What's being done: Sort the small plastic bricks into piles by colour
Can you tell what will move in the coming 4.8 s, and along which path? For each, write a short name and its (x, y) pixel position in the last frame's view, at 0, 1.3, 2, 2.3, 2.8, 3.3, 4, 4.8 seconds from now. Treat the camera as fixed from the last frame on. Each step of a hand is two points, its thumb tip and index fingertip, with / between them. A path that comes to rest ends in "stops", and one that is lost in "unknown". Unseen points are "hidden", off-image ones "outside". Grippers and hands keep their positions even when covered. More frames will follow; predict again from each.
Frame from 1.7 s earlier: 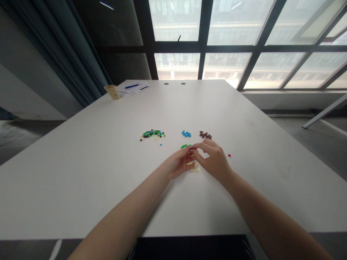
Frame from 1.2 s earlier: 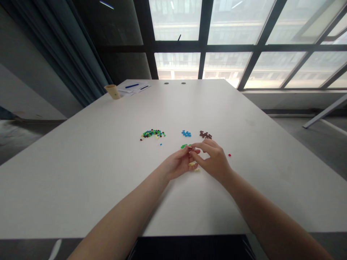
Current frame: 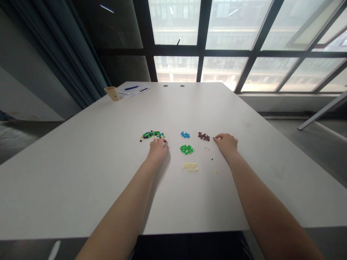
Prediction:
small blue brick: hidden (181, 141) (190, 147) (190, 148) (191, 148) (186, 146) (188, 135) hidden
left hand: (166, 146)/(167, 143) (182, 143)/(184, 142) (189, 145)/(189, 143) (190, 146)/(189, 145) (189, 145)/(189, 143) (186, 144)/(185, 142) (160, 149)/(160, 148) (190, 148)/(186, 150)
right hand: (215, 138)/(215, 139) (197, 145)/(192, 144) (193, 148)/(190, 148) (193, 149)/(190, 149) (196, 150)/(192, 146) (190, 146)/(189, 147) (191, 135)/(190, 137) (191, 151)/(188, 150)

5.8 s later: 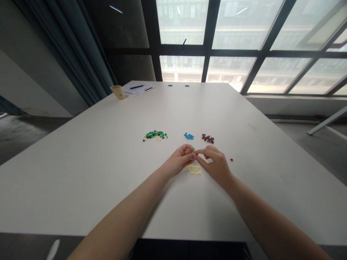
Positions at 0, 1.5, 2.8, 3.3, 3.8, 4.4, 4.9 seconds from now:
tiny pale pink brick: (195, 154) (216, 151) hidden hidden hidden hidden hidden
small brown brick: hidden hidden hidden (175, 137) (197, 154) stops
left hand: (198, 154)/(192, 152) (154, 140)/(155, 136) (151, 143)/(155, 140) (175, 139)/(172, 135) (196, 155)/(197, 152) (195, 154)/(197, 154) (195, 153)/(194, 150)
right hand: (197, 156)/(195, 155) (218, 151)/(217, 150) (217, 145)/(216, 148) (210, 147)/(207, 146) (200, 156)/(196, 153) stops

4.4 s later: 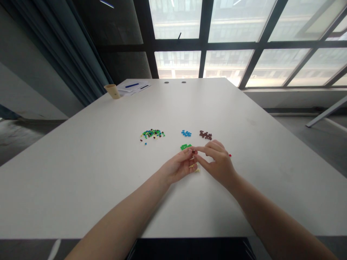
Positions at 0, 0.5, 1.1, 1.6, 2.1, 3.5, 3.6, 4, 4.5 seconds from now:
small brown brick: (194, 152) (195, 151) (215, 138) (214, 138) hidden hidden hidden hidden hidden
small blue brick: (145, 144) (145, 144) hidden hidden (180, 142) (193, 152) (193, 151) (193, 152) (194, 133)
left hand: (192, 151)/(194, 151) (192, 150)/(191, 147) (150, 145)/(151, 142) (149, 146)/(153, 143) (181, 142)/(178, 139) (192, 150)/(194, 148) (191, 150)/(194, 148) (193, 151)/(194, 149) (150, 140)/(148, 136)
right hand: (197, 154)/(193, 150) (198, 152)/(194, 151) (217, 138)/(215, 138) (220, 139)/(215, 139) (216, 138)/(209, 136) (196, 153)/(192, 146) (196, 153)/(193, 146) (196, 152)/(192, 149) (197, 133)/(195, 133)

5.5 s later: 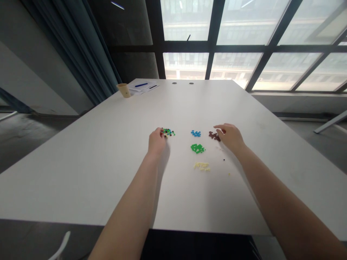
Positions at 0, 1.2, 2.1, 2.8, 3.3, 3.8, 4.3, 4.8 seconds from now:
small brown brick: hidden (205, 147) (207, 148) (214, 140) (225, 137) (224, 137) hidden hidden
left hand: (164, 135)/(166, 132) (202, 142)/(202, 146) (205, 147)/(206, 146) (203, 143)/(203, 145) (166, 138)/(164, 135) (163, 140)/(167, 139) (169, 137)/(172, 137) (205, 146)/(198, 142)
right hand: (218, 130)/(213, 129) (206, 149)/(203, 148) (206, 150)/(205, 148) (217, 140)/(215, 140) (226, 138)/(223, 138) (230, 139)/(223, 138) (230, 136)/(225, 135) (211, 148)/(206, 146)

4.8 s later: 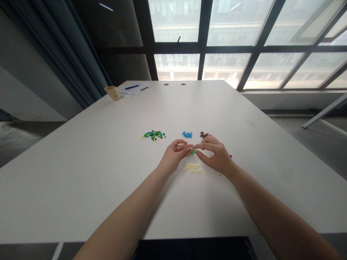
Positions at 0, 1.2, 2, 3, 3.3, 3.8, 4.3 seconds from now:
pale yellow brick: hidden hidden hidden hidden hidden (179, 138) (189, 160)
left hand: (192, 148)/(186, 144) (192, 150)/(191, 147) (189, 148)/(186, 145) (158, 140)/(161, 139) (158, 139)/(159, 137) (179, 140)/(177, 134) (187, 162)/(195, 146)
right hand: (198, 150)/(193, 149) (194, 151)/(190, 149) (195, 152)/(193, 154) (209, 145)/(201, 145) (215, 140)/(207, 140) (207, 144)/(199, 143) (195, 162)/(189, 156)

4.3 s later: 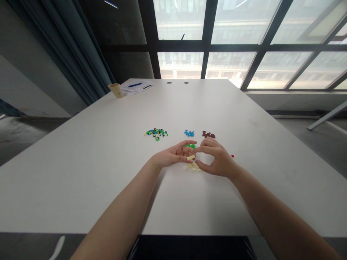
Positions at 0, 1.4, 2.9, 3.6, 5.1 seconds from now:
pale yellow brick: (191, 157) (197, 159) (190, 172) stops
small brown brick: hidden hidden hidden (191, 145) (195, 153)
left hand: (189, 160)/(198, 144) (182, 142)/(183, 136) (164, 138)/(165, 138) (191, 145)/(192, 143) (196, 151)/(197, 145)
right hand: (197, 160)/(191, 153) (199, 159)/(197, 159) (208, 142)/(221, 150) (203, 147)/(208, 153) (199, 153)/(195, 152)

